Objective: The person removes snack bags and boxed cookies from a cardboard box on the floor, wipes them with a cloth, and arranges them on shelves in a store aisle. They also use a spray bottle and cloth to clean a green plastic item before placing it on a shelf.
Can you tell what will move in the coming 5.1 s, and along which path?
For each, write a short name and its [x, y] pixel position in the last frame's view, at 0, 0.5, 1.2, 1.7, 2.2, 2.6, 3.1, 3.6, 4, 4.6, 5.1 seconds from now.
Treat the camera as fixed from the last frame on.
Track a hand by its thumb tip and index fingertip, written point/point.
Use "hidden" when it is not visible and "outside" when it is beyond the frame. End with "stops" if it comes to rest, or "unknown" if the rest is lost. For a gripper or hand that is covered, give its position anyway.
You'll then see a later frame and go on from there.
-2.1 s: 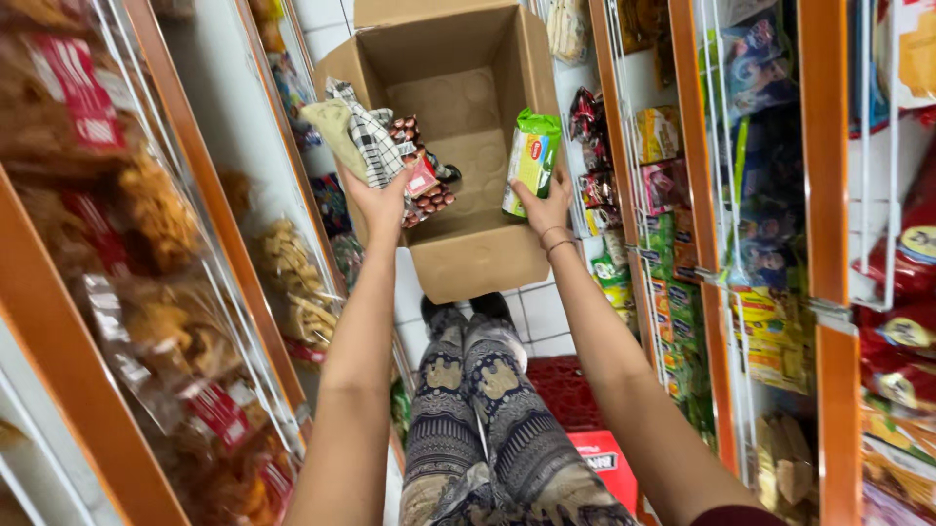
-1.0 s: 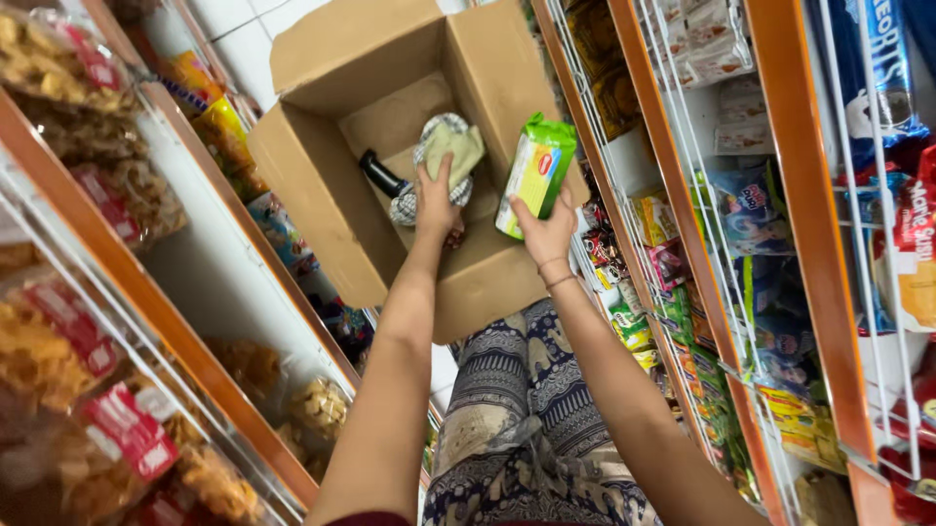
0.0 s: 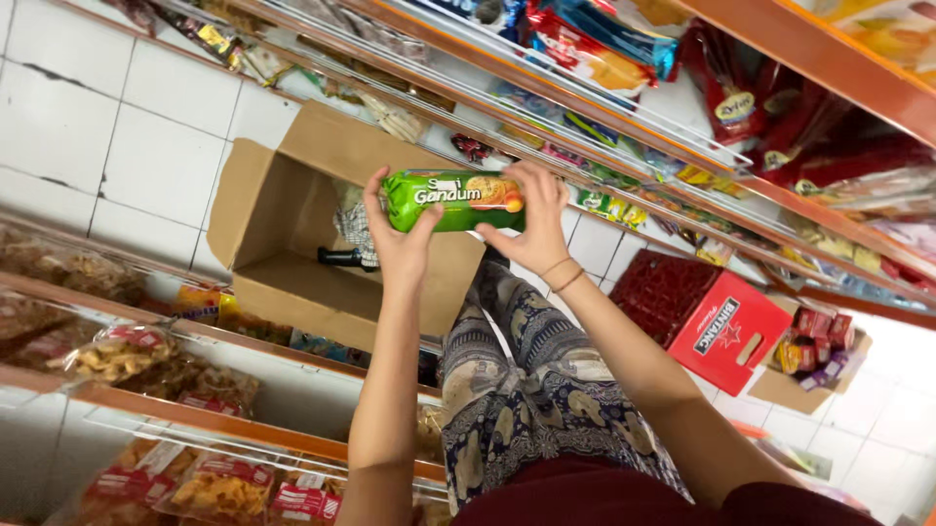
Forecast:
green Sari Gandum biscuit pack: [453, 200] [607, 189] [730, 130] [715, 117] [716, 121] [706, 116] [703, 116] [709, 104] stops
checkered cloth bunched with a pale green rag: [354, 222] [354, 222] [354, 222] [354, 222] [354, 222] [354, 222] [354, 222] [354, 222] [354, 222] [378, 213] [380, 216]
left hand: [438, 207]/[391, 169] [574, 212]/[564, 120] [691, 133]/[698, 79] [683, 121]/[684, 71] [673, 108]/[678, 88] [667, 100]/[668, 90] [661, 110]/[667, 92] [564, 174]/[576, 153] [391, 234]/[383, 217] [378, 240]/[349, 205] [381, 228]/[365, 217]
right hand: [482, 227]/[508, 173] [646, 225]/[677, 180] [739, 164]/[796, 142] [735, 152]/[782, 129] [735, 145]/[764, 147] [740, 142]/[753, 139] [728, 144]/[741, 145] [610, 177]/[636, 163] [424, 193]/[422, 174] [399, 221]/[406, 219] [398, 209]/[401, 205]

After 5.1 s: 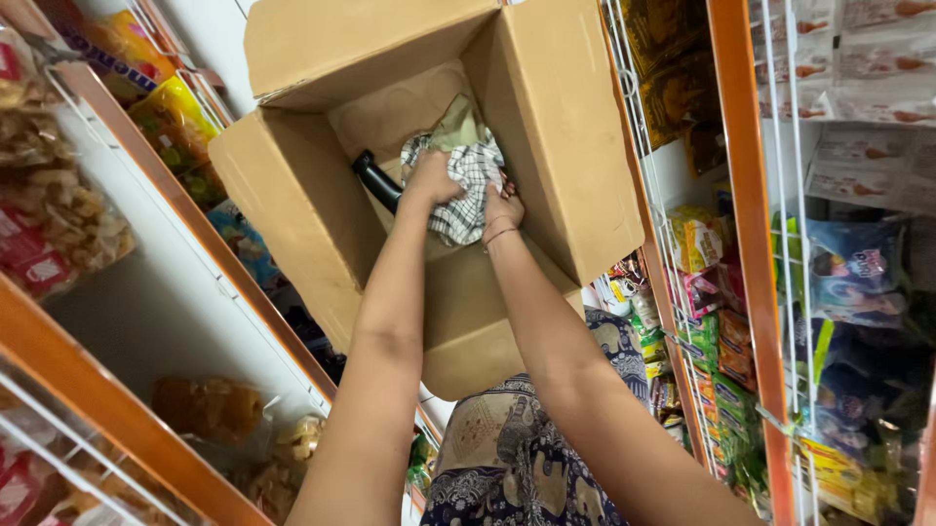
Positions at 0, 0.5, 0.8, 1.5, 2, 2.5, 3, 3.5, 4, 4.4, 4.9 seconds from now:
checkered cloth bunched with a pale green rag: [461, 175] [435, 176] [453, 191] [791, 365] outside outside outside outside outside outside outside
brown and red Golden Chips snack bag: [506, 187] [513, 179] [576, 176] [808, 455] outside outside outside outside outside outside outside
left hand: [462, 198]/[453, 165] [431, 178]/[422, 148] [418, 204]/[364, 123] outside unknown
right hand: [488, 188]/[495, 186] [501, 178]/[508, 176] [575, 171]/[559, 154] [786, 336]/[749, 279] outside outside outside outside outside outside outside

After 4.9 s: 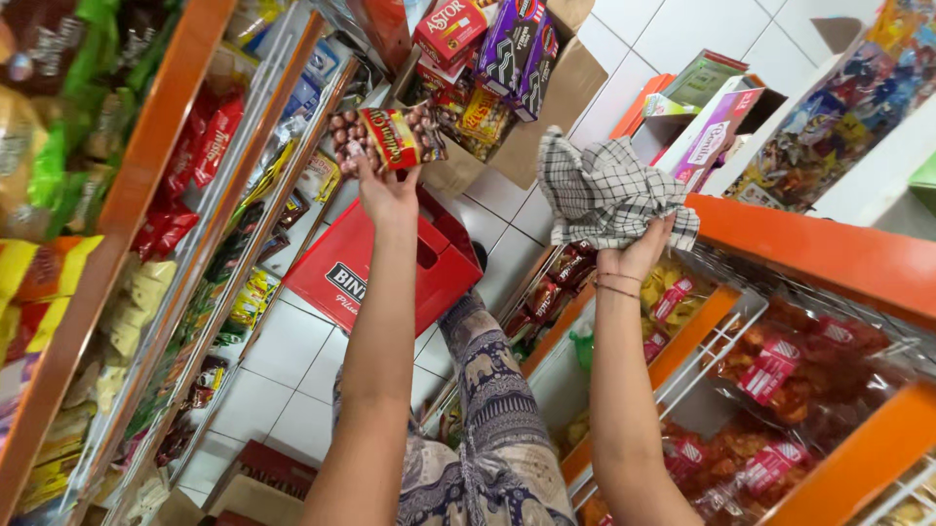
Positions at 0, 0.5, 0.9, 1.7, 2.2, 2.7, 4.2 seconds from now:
checkered cloth bunched with a pale green rag: [611, 194] [579, 193] [555, 192] [298, 409] outside outside outside
brown and red Golden Chips snack bag: [388, 137] [449, 104] [452, 106] [301, 414] outside hidden hidden
left hand: [356, 159]/[368, 148] [443, 118]/[436, 114] [465, 133]/[451, 118] outside/[158, 459] outside outside outside
right hand: [656, 217]/[670, 192] [621, 208]/[632, 185] [599, 201]/[608, 179] [375, 349]/[365, 310] outside outside outside

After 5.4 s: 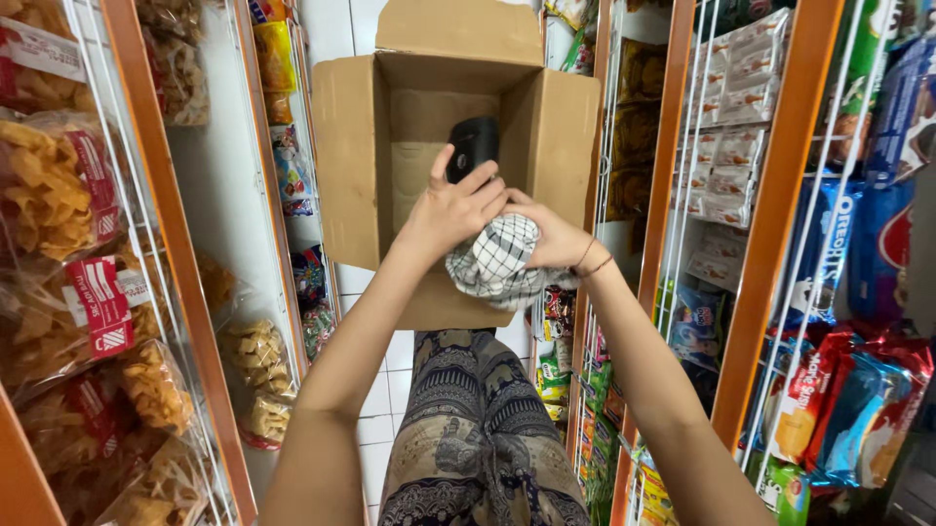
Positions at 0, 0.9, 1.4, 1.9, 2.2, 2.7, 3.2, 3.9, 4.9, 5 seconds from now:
checkered cloth bunched with a pale green rag: [502, 260] [612, 203] [603, 162] [612, 137] [611, 137] [608, 108] [591, 104] [581, 122] [603, 52] [611, 49]
black barcode scanner: [472, 150] [708, 97] [714, 63] [704, 38] [698, 37] [705, 20] [690, 23] [672, 31] outside outside
large open cardboard box: [450, 161] [468, 92] outside outside outside outside [500, 19] [490, 25] outside outside
left hand: [492, 199]/[499, 191] [329, 122]/[332, 98] outside outside outside outside [407, 80]/[405, 50] [430, 116]/[420, 80] [481, 27]/outside outside
right hand: [508, 264]/[487, 217] [637, 193]/[642, 154] [622, 186]/[649, 134] [632, 156]/[641, 116] [630, 141]/[642, 104] [622, 114]/[647, 66] [601, 119]/[632, 74] [596, 121]/[616, 81] [612, 60]/outside [617, 59]/outside

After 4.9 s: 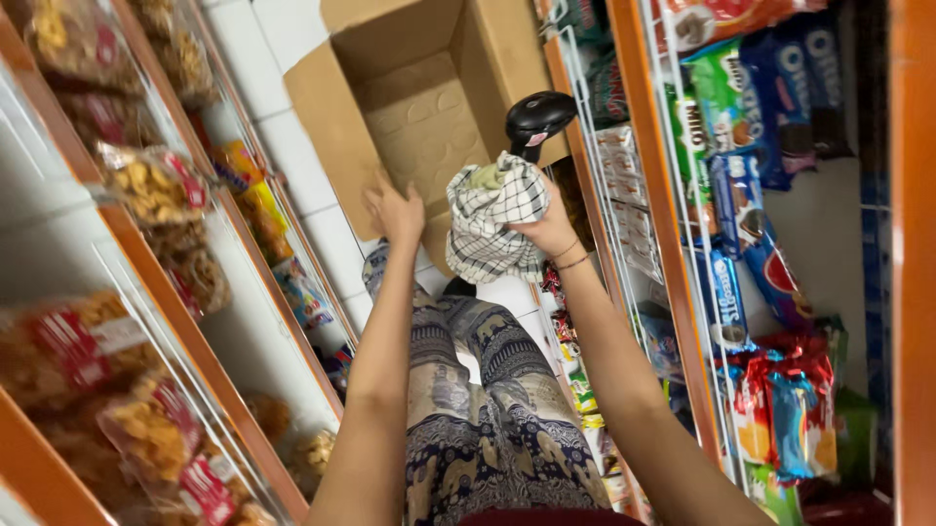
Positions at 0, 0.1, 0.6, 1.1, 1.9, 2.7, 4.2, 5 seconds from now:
checkered cloth bunched with a pale green rag: [494, 216] [509, 213] hidden outside outside outside outside outside
black barcode scanner: [537, 121] [543, 113] [743, 234] outside outside outside outside outside
large open cardboard box: [421, 120] [445, 103] [445, 103] [445, 103] hidden hidden hidden hidden
left hand: [409, 188]/[372, 171] [431, 155]/[415, 133] [660, 277]/[698, 253] outside outside outside outside outside
right hand: [502, 222]/[509, 168] [504, 224]/[520, 165] [625, 352]/[646, 292] outside outside outside outside outside

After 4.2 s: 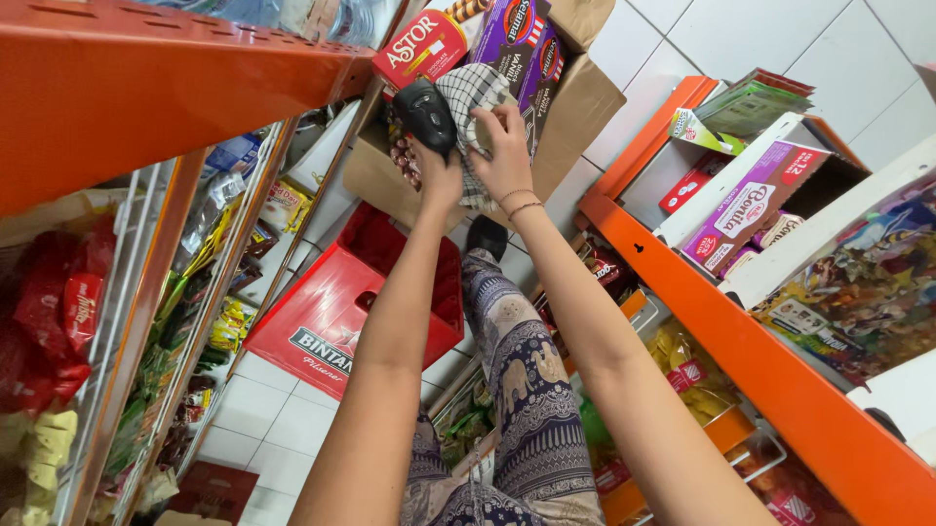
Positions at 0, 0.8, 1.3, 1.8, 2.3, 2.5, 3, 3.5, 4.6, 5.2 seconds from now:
checkered cloth bunched with a pale green rag: [478, 117] [457, 107] [449, 92] [438, 47] [438, 47] [438, 47] [438, 47] [421, 80] [482, 204] hidden
cardboard box filled with snacks: [483, 117] [483, 117] [483, 117] [483, 117] [483, 117] [483, 117] [483, 98] [480, 105] [530, 132] [515, 297]
purple Selamat wafer box: [510, 41] [510, 41] [510, 41] [520, 43] [493, 76] [496, 76] [499, 72] [499, 75] [583, 125] [596, 330]
left hand: [454, 150]/[417, 126] [454, 151]/[411, 127] [430, 145]/[396, 110] [427, 170]/[391, 137] [434, 164]/[412, 150] [432, 170]/[398, 164] [389, 171]/[377, 168] [409, 169]/[415, 163] [412, 151]/[419, 151] [341, 344]/[351, 328]
right hand: [472, 151]/[475, 113] [465, 158]/[468, 107] [493, 80]/[499, 45] [509, 8]/outside [498, 42]/[528, 8] [508, 47]/[536, 5] [564, 13]/outside [568, 29]/[557, 17] [644, 141]/[651, 135] [691, 318]/[699, 322]

